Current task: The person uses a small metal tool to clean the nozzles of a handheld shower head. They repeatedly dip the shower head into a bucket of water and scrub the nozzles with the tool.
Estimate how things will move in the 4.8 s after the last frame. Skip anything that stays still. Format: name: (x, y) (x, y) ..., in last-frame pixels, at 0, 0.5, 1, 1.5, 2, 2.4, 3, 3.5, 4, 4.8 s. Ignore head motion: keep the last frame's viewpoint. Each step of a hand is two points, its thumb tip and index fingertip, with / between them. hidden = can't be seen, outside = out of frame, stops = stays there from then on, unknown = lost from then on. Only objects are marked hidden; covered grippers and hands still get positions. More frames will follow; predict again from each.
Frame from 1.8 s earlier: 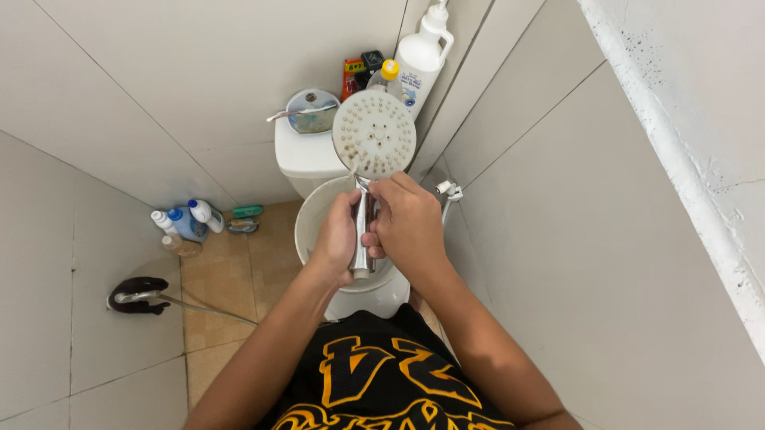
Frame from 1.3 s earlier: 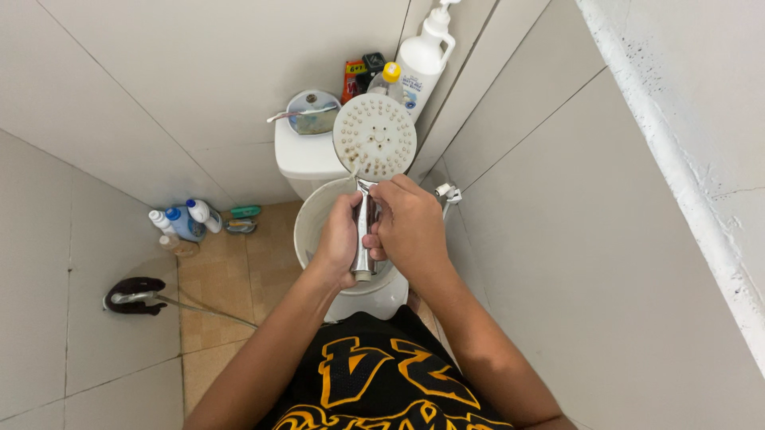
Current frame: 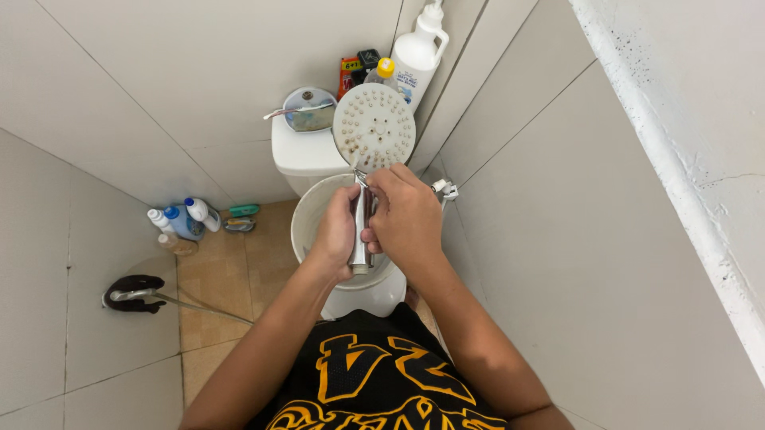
handheld shower head: (371, 152) (363, 149) (362, 151) (365, 153) (357, 151) (353, 142) (352, 144) (347, 139) (343, 141) (341, 141)
small metal tool: (361, 174) (355, 173) (397, 167) (381, 160) (378, 156) (373, 150) (369, 153) (362, 148) (360, 143) (356, 156)
left hand: (355, 185)/(376, 204) (347, 186)/(370, 204) (342, 178)/(372, 188) (355, 169)/(378, 186) (347, 169)/(372, 193) (342, 163)/(368, 186) (346, 160)/(366, 178) (343, 164)/(364, 182) (343, 166)/(363, 183) (340, 155)/(364, 181)
right hand: (378, 190)/(370, 183) (376, 191)/(366, 186) (412, 178)/(407, 167) (405, 176)/(391, 161) (399, 174)/(387, 162) (393, 175)/(380, 164) (388, 175)/(375, 158) (381, 175)/(369, 155) (378, 169)/(367, 151) (375, 175)/(364, 161)

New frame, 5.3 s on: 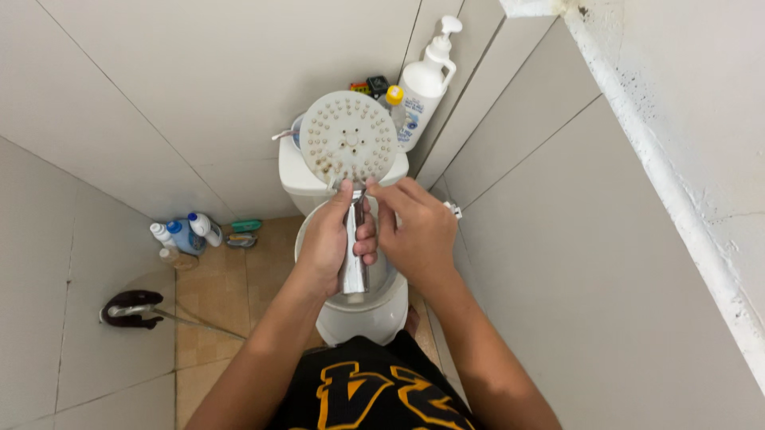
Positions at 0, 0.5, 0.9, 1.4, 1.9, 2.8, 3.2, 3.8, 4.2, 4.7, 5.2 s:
handheld shower head: (350, 166) (366, 180) (365, 183) (367, 183) (365, 181) (374, 178) (373, 178) (371, 178) (379, 174) stops
small metal tool: (362, 185) (369, 196) (368, 206) (369, 195) (368, 193) (371, 187) (369, 192) (361, 194) (365, 188) (365, 182) (364, 190)
left hand: (342, 182)/(367, 209) (354, 196)/(372, 220) (351, 198)/(374, 217) (354, 201)/(373, 221) (356, 208)/(371, 223) (363, 209)/(380, 224) (365, 214)/(379, 232) (362, 208)/(376, 225) (366, 217)/(381, 232) stops
right hand: (383, 199)/(370, 184) (393, 209)/(378, 204) (392, 219)/(379, 213) (396, 211)/(377, 197) (392, 212)/(376, 197) (395, 201)/(382, 192) (395, 210)/(380, 198) (386, 215)/(370, 201) (387, 209)/(373, 192) stops

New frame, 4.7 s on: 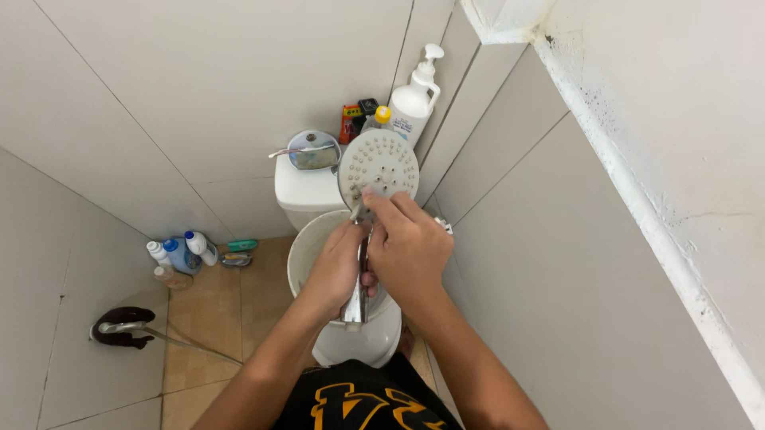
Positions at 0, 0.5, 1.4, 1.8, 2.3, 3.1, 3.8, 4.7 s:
handheld shower head: (375, 182) (375, 184) (377, 214) (379, 227) (375, 233) (372, 233) (370, 222) (370, 218)
small metal tool: (360, 191) (359, 198) (373, 207) (373, 216) (371, 218) (365, 224) (356, 229) (396, 193)
left hand: (363, 224)/(376, 237) (361, 223)/(371, 240) (369, 233)/(365, 192) (365, 239)/(365, 199) (363, 249)/(366, 214) (364, 249)/(368, 216) (361, 247)/(366, 217) (352, 235)/(372, 219)
right hand: (382, 217)/(368, 200) (383, 216)/(366, 202) (411, 214)/(385, 210) (413, 222)/(383, 216) (411, 224)/(384, 219) (400, 231)/(375, 226) (389, 234)/(365, 229) (415, 207)/(407, 198)

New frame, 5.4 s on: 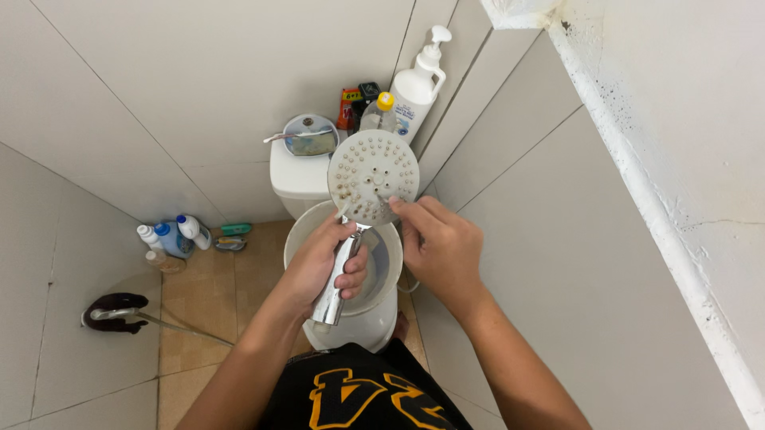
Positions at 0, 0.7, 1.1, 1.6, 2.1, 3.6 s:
handheld shower head: (366, 204) (337, 248) (343, 278) (354, 279) (361, 285) (376, 273)
white plastic bucket: (344, 258) (344, 258) (344, 258) (344, 258) (344, 258) (366, 244)
left hand: (352, 225)/(369, 214) (326, 256)/(331, 252) (337, 284)/(327, 295) (339, 270)/(337, 269) (351, 275)/(359, 268) (335, 266)/(325, 244)
right hand: (407, 214)/(394, 205) (410, 239)/(403, 240) (374, 278)/(366, 271) (366, 285)/(371, 291) (371, 269)/(373, 267) (379, 281)/(378, 244)

